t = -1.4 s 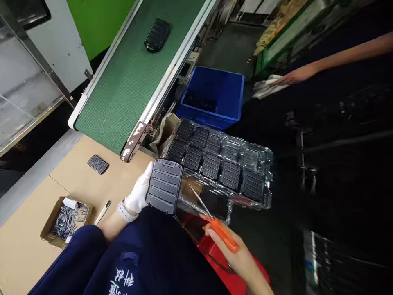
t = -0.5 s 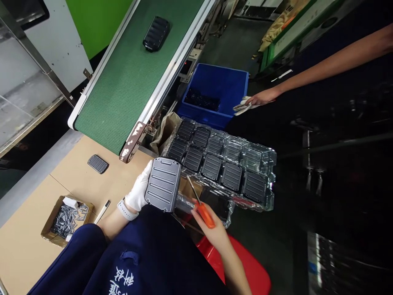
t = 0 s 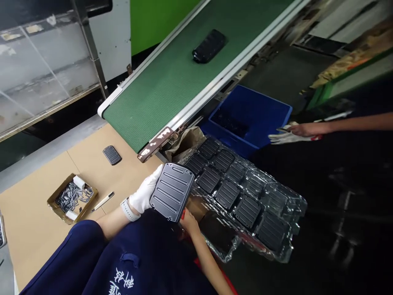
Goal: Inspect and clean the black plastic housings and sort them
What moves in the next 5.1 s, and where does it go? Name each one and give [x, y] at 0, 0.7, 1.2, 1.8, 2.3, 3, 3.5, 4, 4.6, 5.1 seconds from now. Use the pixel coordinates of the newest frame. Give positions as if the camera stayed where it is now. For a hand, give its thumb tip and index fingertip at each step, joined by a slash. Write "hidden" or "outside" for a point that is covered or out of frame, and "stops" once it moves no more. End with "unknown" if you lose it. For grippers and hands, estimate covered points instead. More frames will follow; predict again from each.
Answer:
black ribbed plastic housing: [172, 192] [138, 182] [121, 184] [122, 186] [123, 184] [120, 184] [203, 180] [239, 175] stops
left hand: [162, 166]/[173, 173] [114, 170]/[125, 170] [94, 174]/[103, 173] [95, 174]/[104, 173] [97, 176]/[98, 173] [98, 178]/[108, 175] [129, 188]/[131, 184] [137, 198]/[135, 193] [158, 197]/[156, 193] [144, 196]/[143, 192]
right hand: [179, 216]/[180, 208] [133, 182]/[138, 188] [105, 181]/[116, 186] [104, 184]/[112, 188] [110, 188]/[118, 191] [110, 183]/[117, 187] [211, 177]/[209, 185] [244, 168]/[245, 169] [233, 199]/[237, 198] [228, 193]/[233, 193]

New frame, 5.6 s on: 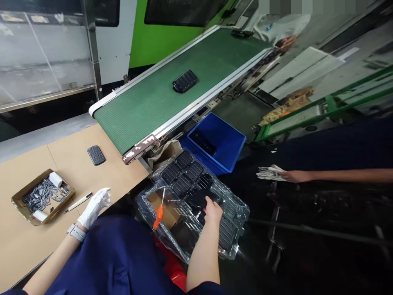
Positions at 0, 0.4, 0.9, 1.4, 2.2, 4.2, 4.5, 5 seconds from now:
black ribbed plastic housing: [201, 200] [123, 176] [101, 181] [101, 181] [104, 181] [211, 214] stops
black ribbed plastic housing: [96, 155] [96, 155] [96, 155] [96, 155] [96, 155] [97, 153] [98, 152] [96, 175]
left hand: [108, 193]/[110, 189] [98, 175]/[110, 166] [74, 179]/[86, 167] [74, 180]/[85, 168] [75, 185]/[85, 171] [98, 154]/[95, 156] [102, 151]/[97, 154] [88, 176]/[96, 175]
right hand: [206, 189]/[207, 197] [124, 173]/[124, 169] [99, 169]/[99, 171] [99, 167]/[99, 168] [98, 166]/[98, 168] [190, 193]/[198, 195] [195, 202]/[209, 205] [102, 167]/[103, 171]

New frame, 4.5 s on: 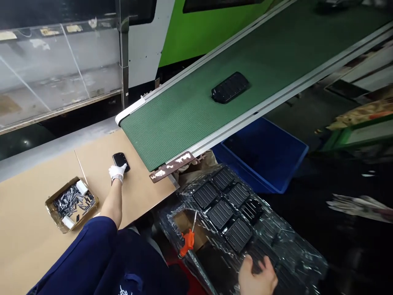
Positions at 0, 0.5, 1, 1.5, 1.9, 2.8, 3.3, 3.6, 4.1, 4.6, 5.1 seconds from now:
black ribbed plastic housing: [121, 162] [120, 205] [93, 226] [92, 223] [96, 206] [100, 205] [102, 212] [104, 202] [96, 189] [98, 192] [96, 199]
left hand: [124, 163]/[120, 164] [114, 207]/[122, 202] [79, 228]/[95, 217] [80, 224]/[98, 219] [81, 216]/[97, 208] [84, 216]/[93, 208] unknown
right hand: [245, 249]/[264, 253] [131, 201]/[129, 199] [98, 217]/[104, 216] [93, 218]/[105, 218] [98, 203]/[108, 202] [100, 206]/[106, 200] [97, 198]/[101, 198] [96, 192]/[97, 192] [102, 187]/[103, 183] [103, 188]/[105, 185] [96, 213]/[102, 206]

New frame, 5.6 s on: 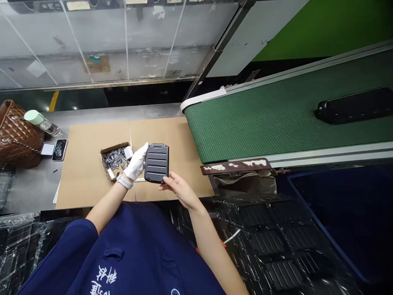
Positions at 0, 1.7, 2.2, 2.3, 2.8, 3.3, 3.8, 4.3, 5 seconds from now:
black ribbed plastic housing: [157, 163] [140, 131] [138, 134] stops
black ribbed plastic housing: [355, 107] [355, 107] [355, 107] [369, 101] [210, 124] [169, 156] [168, 157] [170, 170] [158, 158]
left hand: [150, 142]/[154, 150] [142, 134]/[139, 133] unknown
right hand: [162, 176]/[160, 178] [205, 196]/[200, 198] [337, 115]/[346, 116] [352, 104]/[374, 103] [218, 128]/[214, 123] [187, 156]/[173, 156] [183, 160]/[171, 158] [176, 138]/[168, 144] [171, 159]/[164, 164]

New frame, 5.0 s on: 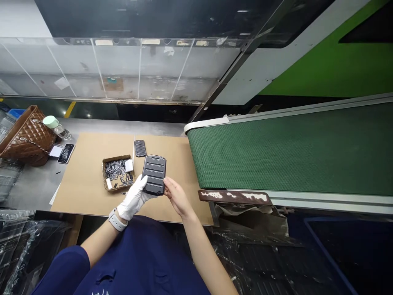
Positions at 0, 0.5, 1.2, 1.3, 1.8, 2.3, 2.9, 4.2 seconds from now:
black ribbed plastic housing: [154, 175] [152, 176] [153, 179] [152, 179] [150, 178] [147, 186] [168, 209] [166, 239]
left hand: [147, 176]/[153, 174] [146, 178]/[152, 175] [147, 180]/[153, 179] [146, 180]/[152, 178] [145, 179]/[149, 176] [147, 183]/[151, 183] [166, 196]/[173, 201] [163, 224]/[168, 222]
right hand: [164, 177]/[158, 182] [162, 179]/[156, 182] [162, 181]/[158, 185] [162, 181]/[156, 184] [159, 181]/[153, 181] [143, 203]/[143, 194] outside outside

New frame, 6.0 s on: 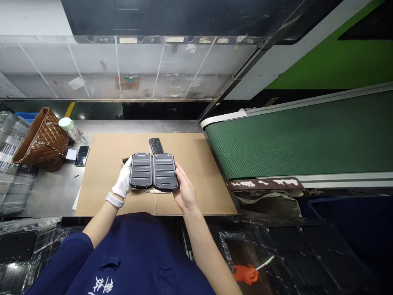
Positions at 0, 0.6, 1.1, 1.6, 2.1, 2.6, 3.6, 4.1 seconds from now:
black ribbed plastic housing: [142, 170] [148, 209] [153, 189] [142, 175] [141, 174] [142, 174] [149, 174] [149, 173]
black ribbed plastic housing: [165, 171] [167, 202] [167, 175] [165, 178] [165, 177] [166, 177] [174, 181] [175, 180]
left hand: [139, 159]/[143, 156] [152, 196]/[156, 192] [149, 175]/[154, 175] [135, 161]/[143, 161] [134, 159]/[143, 158] [131, 158]/[143, 157] [139, 159]/[153, 158] [139, 159]/[152, 158]
right hand: [176, 168]/[173, 161] [162, 205]/[155, 197] [173, 174]/[171, 166] [173, 167]/[168, 161] [172, 166]/[167, 161] [174, 167]/[169, 161] [184, 172]/[179, 165] [184, 172]/[179, 165]

